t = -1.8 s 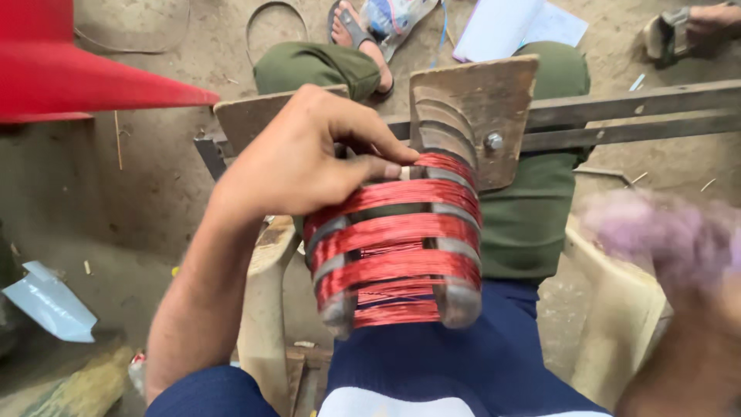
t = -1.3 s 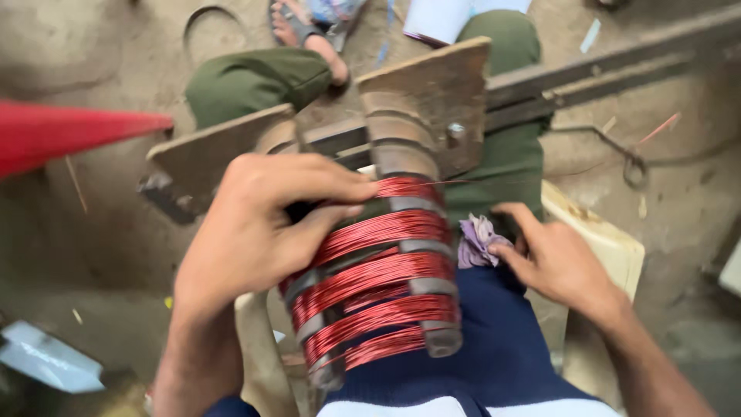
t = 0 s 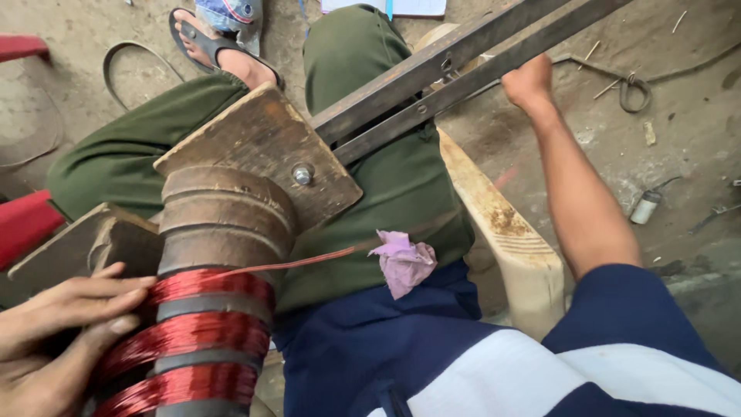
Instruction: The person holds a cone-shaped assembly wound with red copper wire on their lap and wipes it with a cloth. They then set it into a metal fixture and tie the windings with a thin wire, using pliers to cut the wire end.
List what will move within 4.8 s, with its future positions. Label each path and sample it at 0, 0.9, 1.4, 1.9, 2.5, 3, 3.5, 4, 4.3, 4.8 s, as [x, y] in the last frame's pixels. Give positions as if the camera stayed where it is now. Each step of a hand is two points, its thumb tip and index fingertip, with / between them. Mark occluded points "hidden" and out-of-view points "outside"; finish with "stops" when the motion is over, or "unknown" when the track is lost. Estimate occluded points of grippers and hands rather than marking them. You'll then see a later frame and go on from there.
winding form with red copper coils: [197, 330] [221, 335] [256, 328] [245, 338] [237, 331] [213, 338] [211, 337] [216, 334] [219, 339] [246, 330]
thin white tie wire: hidden [350, 209] [282, 217] [290, 197] [288, 193] [179, 254] [200, 256] [219, 258] [210, 257] [215, 246]
left hand: [127, 313]/[141, 289] [183, 291]/[185, 274] [253, 324]/[255, 300] [234, 339]/[228, 312] [218, 327]/[212, 297] [190, 310]/[184, 289] [179, 301]/[178, 283] [190, 313]/[185, 293] [189, 320]/[189, 295] [196, 303]/[217, 279]
right hand: [491, 53]/[500, 52] [352, 266]/[347, 253] [300, 223]/[298, 219] [302, 194]/[303, 192] [311, 200]/[307, 193] [204, 251]/[171, 243] [231, 257]/[232, 242] [249, 265]/[267, 253] [240, 259]/[258, 258] [242, 244]/[260, 245]

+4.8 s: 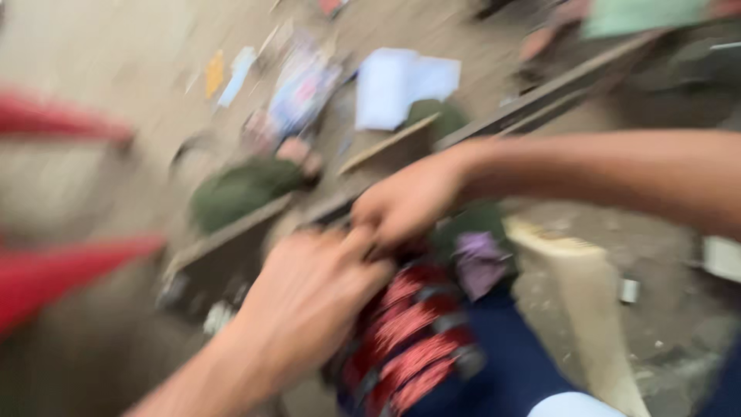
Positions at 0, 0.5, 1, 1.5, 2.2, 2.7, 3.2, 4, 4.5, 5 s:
winding form with red copper coils: [405, 324] [397, 282] [384, 302] [377, 310] [395, 315] [388, 310] [385, 309] [395, 313] [395, 311] [393, 319]
thin white tie wire: [363, 257] [356, 256] [360, 244] [370, 249] [384, 238] [394, 230] [350, 252] [376, 246] [388, 242] [388, 247]
left hand: [358, 300]/[379, 276] [340, 259]/[343, 247] [339, 243]/[330, 231] [337, 240]/[324, 222] [371, 291]/[384, 272] [354, 268]/[358, 255] [333, 251]/[330, 241] [362, 261]/[353, 250] [367, 258]/[354, 246] [396, 283]/[353, 264]
right hand: [389, 254]/[402, 256] [371, 256]/[375, 260] [378, 247]/[361, 238] [381, 252]/[370, 250] [401, 252]/[394, 259] [434, 212]/[425, 205] [362, 250]/[349, 253] [393, 219]/[388, 213] [417, 224]/[414, 215] [406, 224]/[409, 227]

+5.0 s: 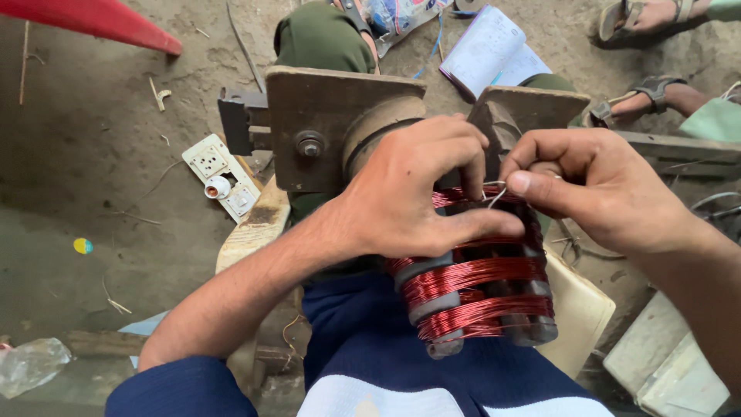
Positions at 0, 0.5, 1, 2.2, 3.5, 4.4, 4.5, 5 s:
thin white tie wire: [494, 193] [472, 200] [483, 207] [470, 205] [467, 206] [463, 201] [466, 211] [488, 211]
left hand: [498, 231]/[462, 189] [449, 164]/[436, 159] [455, 185]/[444, 179] [458, 189]/[443, 180] [451, 226]/[450, 219] [450, 215]/[463, 185] [454, 217]/[463, 195] [466, 219]/[466, 206]
right hand: [519, 184]/[510, 189] [525, 256]/[513, 236] [589, 184]/[572, 206] [507, 235]/[488, 201] [483, 206]/[467, 216] [471, 217]/[463, 218] [477, 220]/[467, 220] [500, 218]/[495, 205]

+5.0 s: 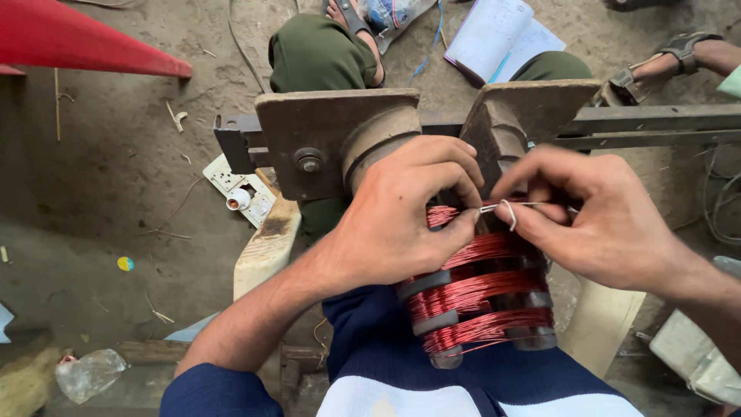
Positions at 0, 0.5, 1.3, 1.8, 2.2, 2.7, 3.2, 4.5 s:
thin white tie wire: [496, 208] [489, 212] [487, 207] [487, 205] [478, 209] [474, 209] [477, 213] [467, 205]
left hand: [471, 220]/[469, 208] [470, 219]/[465, 206] [475, 219]/[466, 204] [480, 220]/[467, 203] [467, 227]/[451, 213] [454, 197]/[445, 185] [464, 213]/[461, 200] [454, 192]/[453, 178]
right hand: [510, 214]/[505, 200] [509, 219]/[501, 209] [502, 206]/[494, 214] [500, 203]/[492, 209] [502, 206]/[492, 204] [515, 221]/[495, 200] [515, 218]/[499, 199] [490, 213]/[478, 185]

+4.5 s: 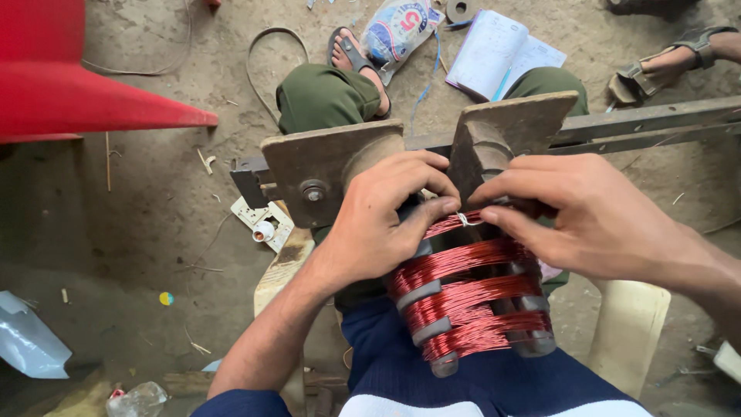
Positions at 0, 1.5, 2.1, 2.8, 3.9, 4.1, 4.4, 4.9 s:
winding form with red copper coils: [463, 278] [456, 277] [457, 274] [435, 240] [334, 290] [269, 289] [316, 280] [388, 267]
thin white tie wire: [463, 219] [460, 223] [476, 200] [500, 144] hidden hidden hidden hidden
left hand: [449, 208]/[446, 195] [440, 208]/[433, 203] [458, 228]/[474, 208] [417, 186]/[425, 177] [374, 129]/[371, 129] [373, 132]/[371, 133] [375, 128]/[373, 130] [384, 112]/[381, 115]
right hand: [486, 225]/[473, 200] [486, 245]/[469, 213] [482, 220]/[484, 205] outside outside outside [451, 0]/outside [469, 24]/[481, 10]

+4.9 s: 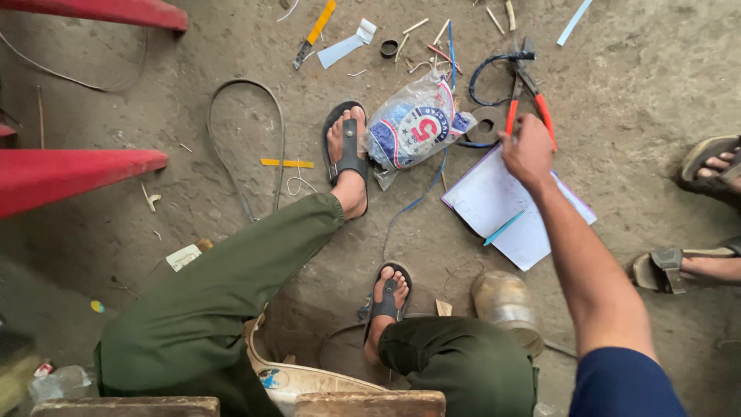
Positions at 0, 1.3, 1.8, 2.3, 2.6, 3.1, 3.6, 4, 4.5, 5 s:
winding form with red copper coils: [301, 408] hidden hidden outside outside outside outside outside outside outside
red-handled cutting pliers: [527, 93] outside outside outside outside outside outside outside outside outside
right hand: [497, 129]/[518, 119] outside outside outside outside unknown

